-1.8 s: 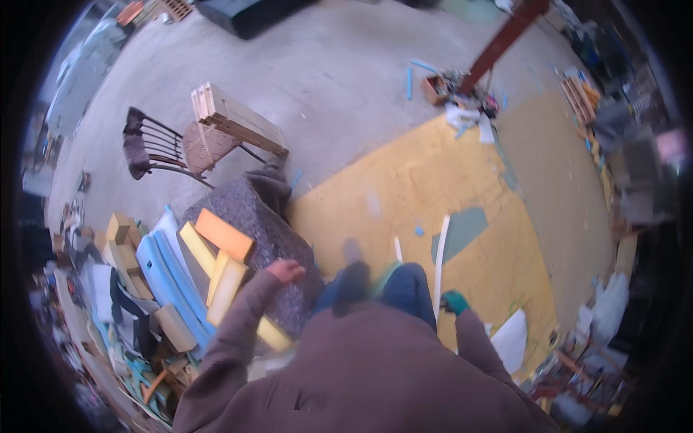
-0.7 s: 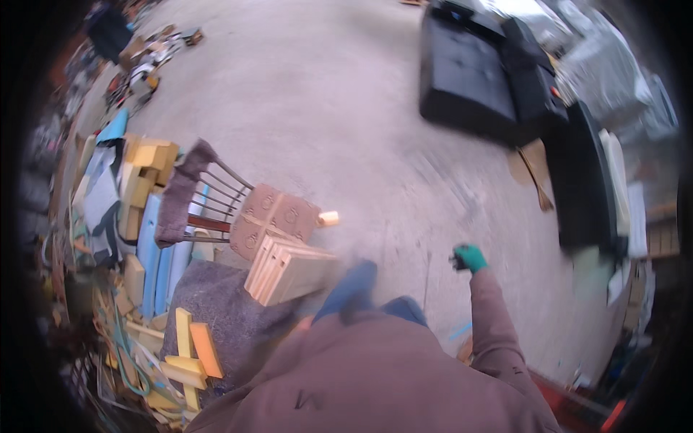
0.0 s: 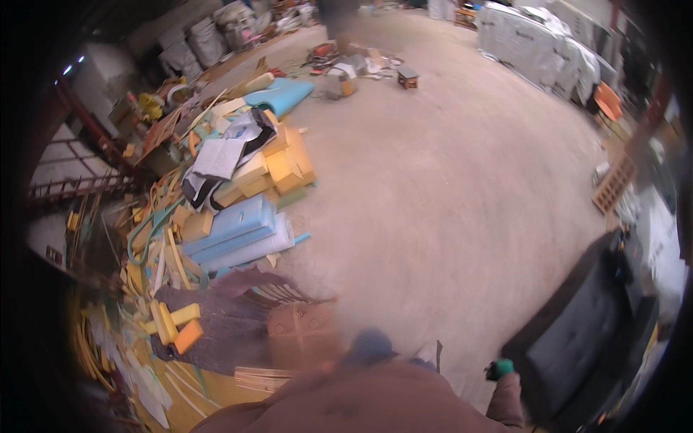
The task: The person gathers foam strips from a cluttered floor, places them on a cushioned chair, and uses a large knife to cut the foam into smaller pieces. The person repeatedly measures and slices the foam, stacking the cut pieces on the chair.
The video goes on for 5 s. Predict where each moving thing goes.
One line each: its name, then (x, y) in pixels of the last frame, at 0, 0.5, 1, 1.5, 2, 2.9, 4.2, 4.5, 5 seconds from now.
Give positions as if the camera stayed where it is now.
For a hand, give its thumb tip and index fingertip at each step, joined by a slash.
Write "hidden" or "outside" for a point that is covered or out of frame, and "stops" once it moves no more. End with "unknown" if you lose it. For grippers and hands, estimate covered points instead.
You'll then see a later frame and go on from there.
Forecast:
left hand: (338, 365)/(339, 364) (350, 266)/(351, 270) (333, 189)/(333, 193) (324, 158)/(325, 162) (265, 92)/(268, 90) (261, 69)/(261, 71) (257, 53)/(258, 54) (265, 62)/(266, 64) (255, 62)/(258, 62)
right hand: (482, 370)/(482, 369) (482, 238)/(481, 241) (441, 162)/(441, 165) (376, 82)/(377, 85) (366, 95)/(368, 97) (330, 63)/(331, 65) (299, 36)/(300, 37) (284, 43)/(285, 43) (234, 54)/(233, 55)

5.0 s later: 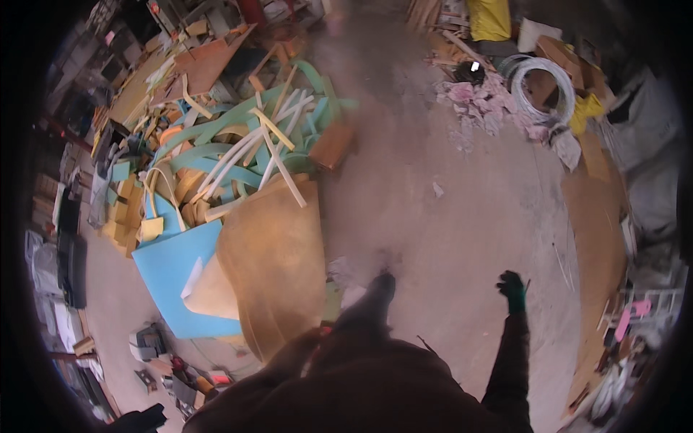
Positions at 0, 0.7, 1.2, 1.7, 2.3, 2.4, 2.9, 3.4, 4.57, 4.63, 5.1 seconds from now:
bundle of white and yellow foam strips: (263, 139) (263, 139) (263, 139) (270, 139) (277, 167) (280, 167) (271, 145) (281, 152) (265, 120) (261, 122) (260, 129)
left hand: (325, 330)/(322, 335) (335, 266)/(336, 273) (318, 211)/(321, 215) (283, 132)/(280, 141) (278, 166)/(268, 170) (283, 162)/(268, 165) (268, 138)/(264, 134) (284, 140)/(275, 144) (268, 105)/(252, 112) (265, 106)/(246, 113) (284, 103)/(264, 113)
right hand: (509, 279)/(506, 274) (476, 173)/(476, 174) (385, 95)/(384, 98) (354, 132)/(356, 137) (346, 138)/(348, 144) (345, 138)/(347, 144) (341, 139)/(343, 146) (294, 141)/(296, 149) (271, 112)/(272, 125) (269, 120)/(268, 129) (259, 109)/(262, 134)

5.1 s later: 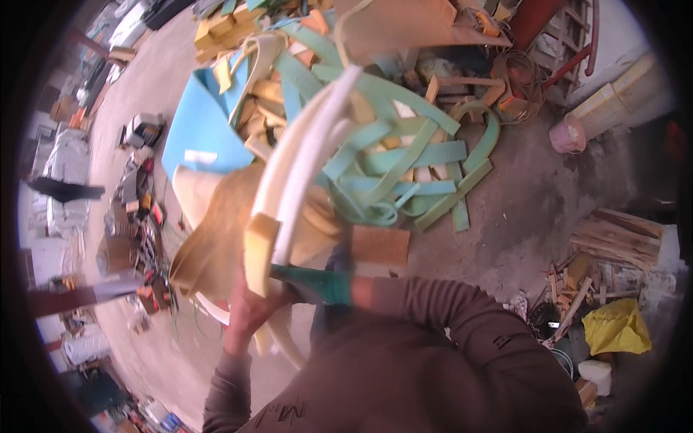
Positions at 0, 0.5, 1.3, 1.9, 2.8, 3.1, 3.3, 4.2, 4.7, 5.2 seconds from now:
bundle of white and yellow foam strips: (271, 254) (258, 381) outside (250, 429) (167, 410) (154, 404) (128, 393) (94, 336) (69, 275) (70, 233)
left hand: (293, 296)/(274, 269) (275, 389)/(267, 378) outside (258, 425)/(267, 429) (173, 409)/(179, 415) (161, 404)/(164, 407) (134, 394)/(136, 396) (99, 339)/(98, 340) (72, 280)/(69, 278) (72, 243)/(69, 241)
right hand: (269, 268)/(257, 275) (269, 394)/(262, 383) (301, 300)/(307, 302) (159, 331)/(163, 327) (124, 328)/(127, 328) (120, 326)/(122, 325) (133, 337)/(135, 336) (94, 290)/(96, 288) (104, 290)/(106, 291) (84, 210)/(87, 208)

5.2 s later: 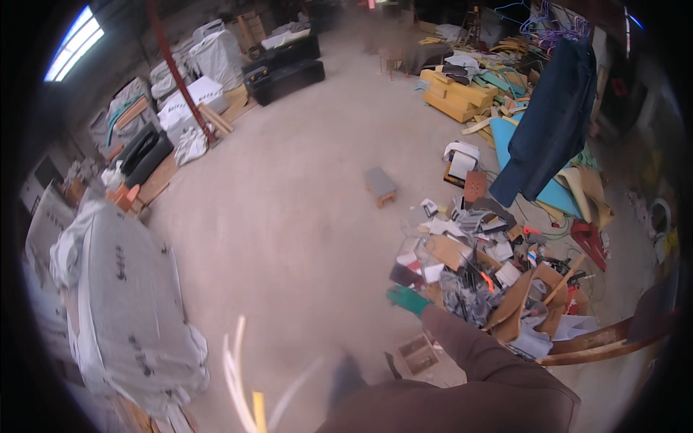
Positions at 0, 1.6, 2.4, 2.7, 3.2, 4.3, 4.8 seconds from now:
bundle of white and yellow foam strips: (251, 406) (295, 130) (341, 89) (358, 73) (367, 52) (327, 45) (332, 54)
left hand: (263, 432)/(238, 429) (302, 102)/(299, 99) (350, 62)/(348, 61) (366, 48)/(365, 47) (377, 33)/(377, 32) (338, 36)/(334, 33) (341, 42)/(337, 42)
right hand: (389, 298)/(388, 294) (381, 152)/(384, 154) (393, 71)/(394, 74) (399, 95)/(399, 99) (412, 76)/(412, 78) (378, 49)/(379, 51) (379, 41)/(380, 41)

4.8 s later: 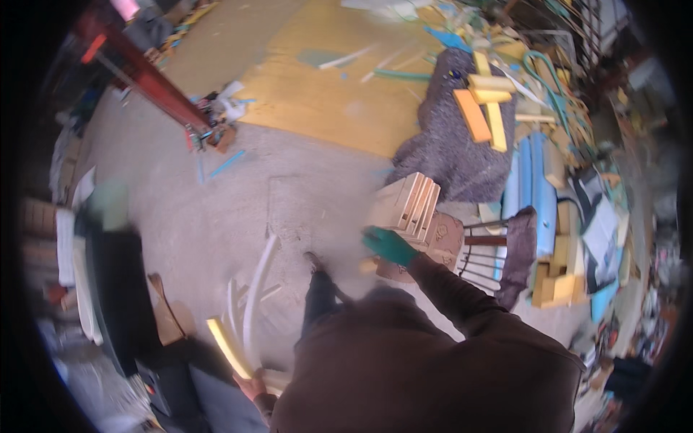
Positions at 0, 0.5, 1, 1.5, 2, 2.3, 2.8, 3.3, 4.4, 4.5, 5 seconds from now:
bundle of white and yellow foam strips: (246, 357) (189, 199) (243, 61) (336, 25) (381, 47) stops
blue tape measure: (457, 78) (457, 78) (457, 78) (457, 78) (457, 78) (450, 78) (448, 88) (459, 94) hidden hidden hidden
left hand: (260, 371)/(237, 366) (196, 190)/(181, 177) (260, 38)/(247, 23) (338, 1)/outside (413, 55)/(418, 57) (441, 78)/(451, 79) (446, 86)/(454, 88) (442, 68)/(452, 72) (451, 84)/(452, 88) (443, 94)/(444, 100) (360, 85)/(364, 88)
right hand: (368, 249)/(364, 239) (374, 206)/(372, 202) (414, 122)/(414, 119) (402, 117)/(403, 123) (413, 123)/(413, 131) (446, 115)/(447, 121) (415, 120)/(412, 128) (360, 89)/(356, 91) (334, 34)/(335, 34) (348, 25)/(350, 26) (340, 37)/(343, 40)

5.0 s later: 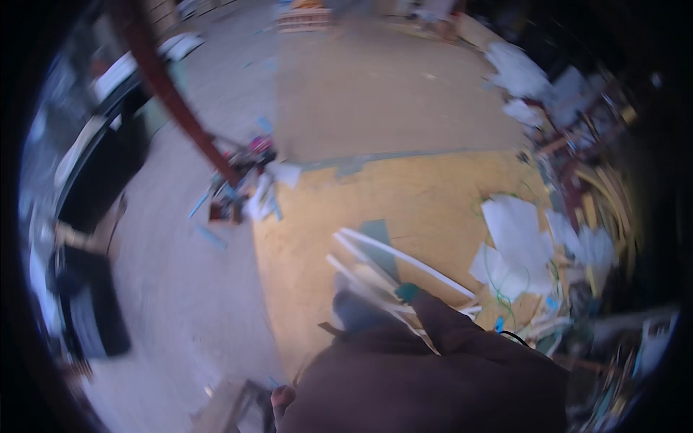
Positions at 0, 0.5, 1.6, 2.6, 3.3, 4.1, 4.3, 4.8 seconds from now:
left hand: (288, 386)/(290, 387) (231, 141)/(233, 145) unknown
right hand: (391, 290)/(392, 294) (373, 238)/(372, 241) (391, 247)/(388, 254) (478, 151)/(477, 153) (514, 119)/(513, 120) (521, 95)/(523, 100) stops

